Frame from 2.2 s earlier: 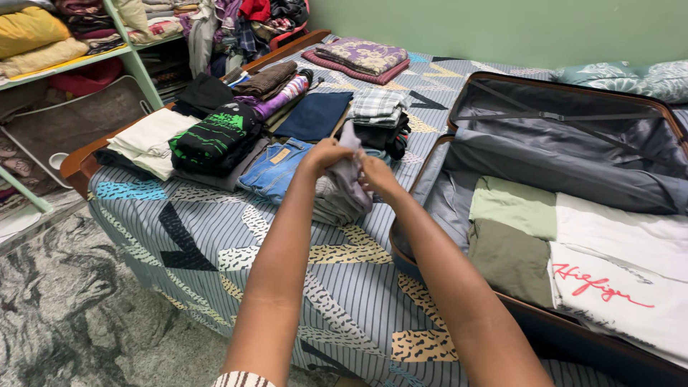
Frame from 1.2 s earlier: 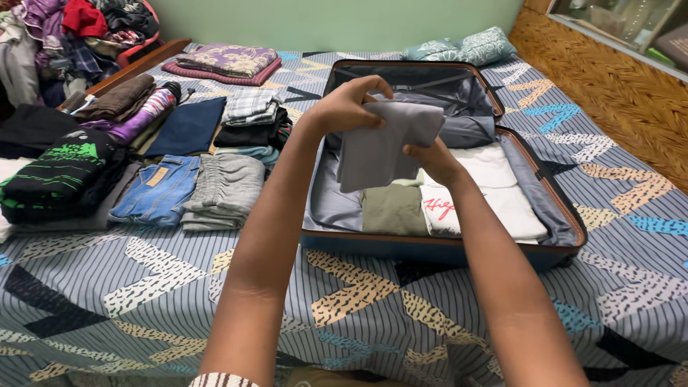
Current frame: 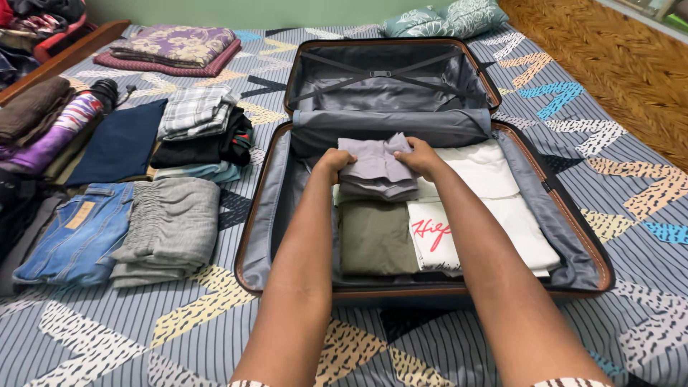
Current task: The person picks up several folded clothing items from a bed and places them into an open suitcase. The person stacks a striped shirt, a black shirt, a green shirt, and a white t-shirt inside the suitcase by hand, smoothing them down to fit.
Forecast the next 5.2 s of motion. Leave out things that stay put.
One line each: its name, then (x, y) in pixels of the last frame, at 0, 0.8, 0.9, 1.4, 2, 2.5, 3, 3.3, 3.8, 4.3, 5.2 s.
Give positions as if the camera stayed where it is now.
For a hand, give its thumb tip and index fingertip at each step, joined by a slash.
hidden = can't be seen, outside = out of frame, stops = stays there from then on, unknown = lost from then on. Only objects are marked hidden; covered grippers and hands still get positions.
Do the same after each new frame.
left hand: (356, 157)/(355, 160) (367, 156)/(362, 143) (372, 159)/(367, 143) (373, 171)/(366, 152) (366, 173)/(367, 156) (369, 174)/(370, 153) (374, 168)/(375, 156) (374, 173)/(374, 165) (210, 161)/(201, 152) (169, 193)/(143, 184) (168, 192)/(143, 184)
right hand: (394, 155)/(398, 142) (393, 153)/(391, 147) (382, 155)/(381, 144) (378, 171)/(379, 154) (371, 174)/(372, 155) (371, 174)/(374, 153) (378, 175)/(377, 155) (377, 178)/(378, 157) (376, 175)/(377, 155) (337, 137)/(343, 131) (208, 130)/(196, 105)

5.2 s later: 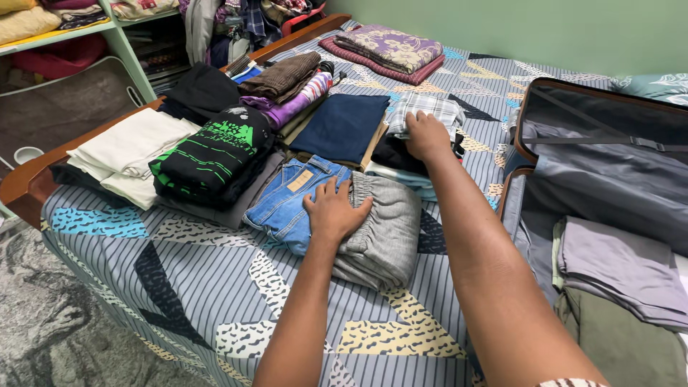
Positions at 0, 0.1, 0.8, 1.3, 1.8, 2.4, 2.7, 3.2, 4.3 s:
folded grey plaid garment: (427, 113) (427, 110) (666, 155) outside outside (661, 386) (651, 384) (652, 383) (641, 384)
left hand: (369, 200)/(344, 180) (368, 199)/(344, 179) (357, 195)/(333, 177) (653, 283)/(646, 204) (618, 308)/(666, 273) outside outside/(687, 355) outside/(678, 370) outside/(686, 362)
right hand: (410, 143)/(409, 115) (415, 132)/(414, 110) outside outside outside outside outside outside outside

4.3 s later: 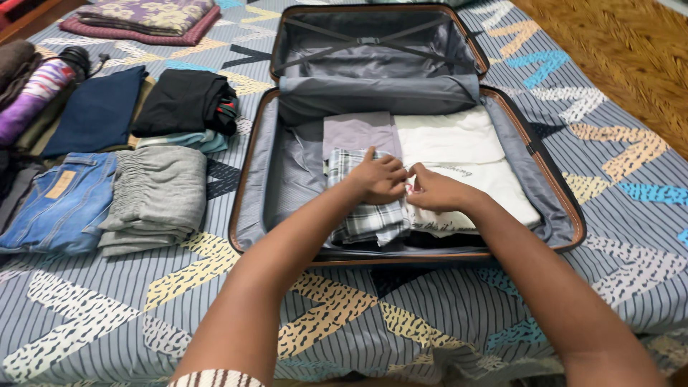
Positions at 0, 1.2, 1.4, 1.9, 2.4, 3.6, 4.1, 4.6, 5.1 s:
folded grey plaid garment: (368, 199) (380, 143) (379, 111) (311, 102) (307, 139) (307, 146) (307, 151) (306, 152) (308, 144)
left hand: (403, 186)/(402, 173) (378, 113)/(372, 113) (373, 74)/(364, 69) (293, 77)/(290, 69) (287, 120)/(271, 94) (312, 141)/(297, 125) (311, 143)/(294, 120) (308, 137)/(294, 119) (305, 159)/(305, 146)
right hand: (410, 201)/(414, 177) (394, 120)/(378, 134) (414, 87)/(376, 88) (340, 97)/(331, 100) (322, 136)/(322, 123) (317, 141)/(318, 129) (313, 138)/(319, 123) (309, 135)/(314, 122) (301, 151)/(297, 123)

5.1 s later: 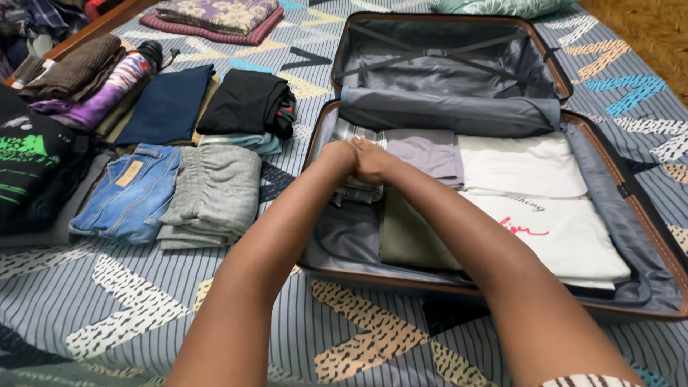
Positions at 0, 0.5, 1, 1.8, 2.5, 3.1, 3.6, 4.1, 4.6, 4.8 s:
folded lavender garment: (424, 157) (424, 157) (424, 157) (424, 157) (427, 167) (434, 167) stops
left hand: (352, 180)/(354, 166) (345, 181)/(344, 164) (358, 158)/(342, 140) (394, 184)/(400, 172) (403, 160)/(405, 159) (438, 170)/(431, 147) (487, 197)/(487, 178) (512, 211)/(504, 184) (519, 251)/(509, 197) (512, 246)/(503, 200)
right hand: (350, 171)/(349, 142) (339, 187)/(346, 162) (340, 179)/(347, 160) (418, 176)/(430, 153) (418, 179)/(434, 155) (460, 173)/(460, 155) (520, 175)/(543, 153) (507, 196)/(521, 168) (514, 233)/(523, 188) (510, 226)/(522, 183)

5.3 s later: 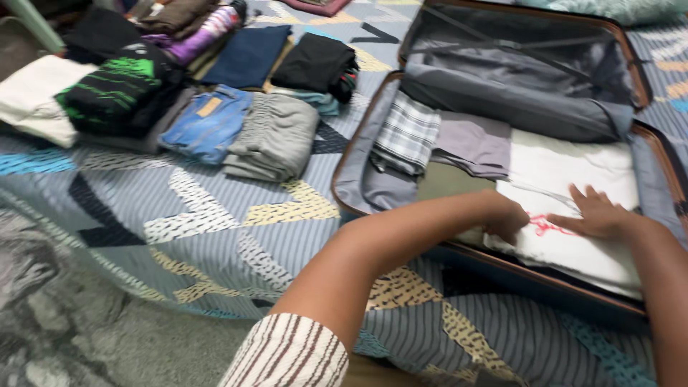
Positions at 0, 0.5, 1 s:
left hand: (513, 247)/(499, 237) (380, 119)/(376, 105) (241, 140)/(223, 128)
right hand: (550, 224)/(573, 185) (552, 221)/(575, 182) (570, 230)/(555, 213)

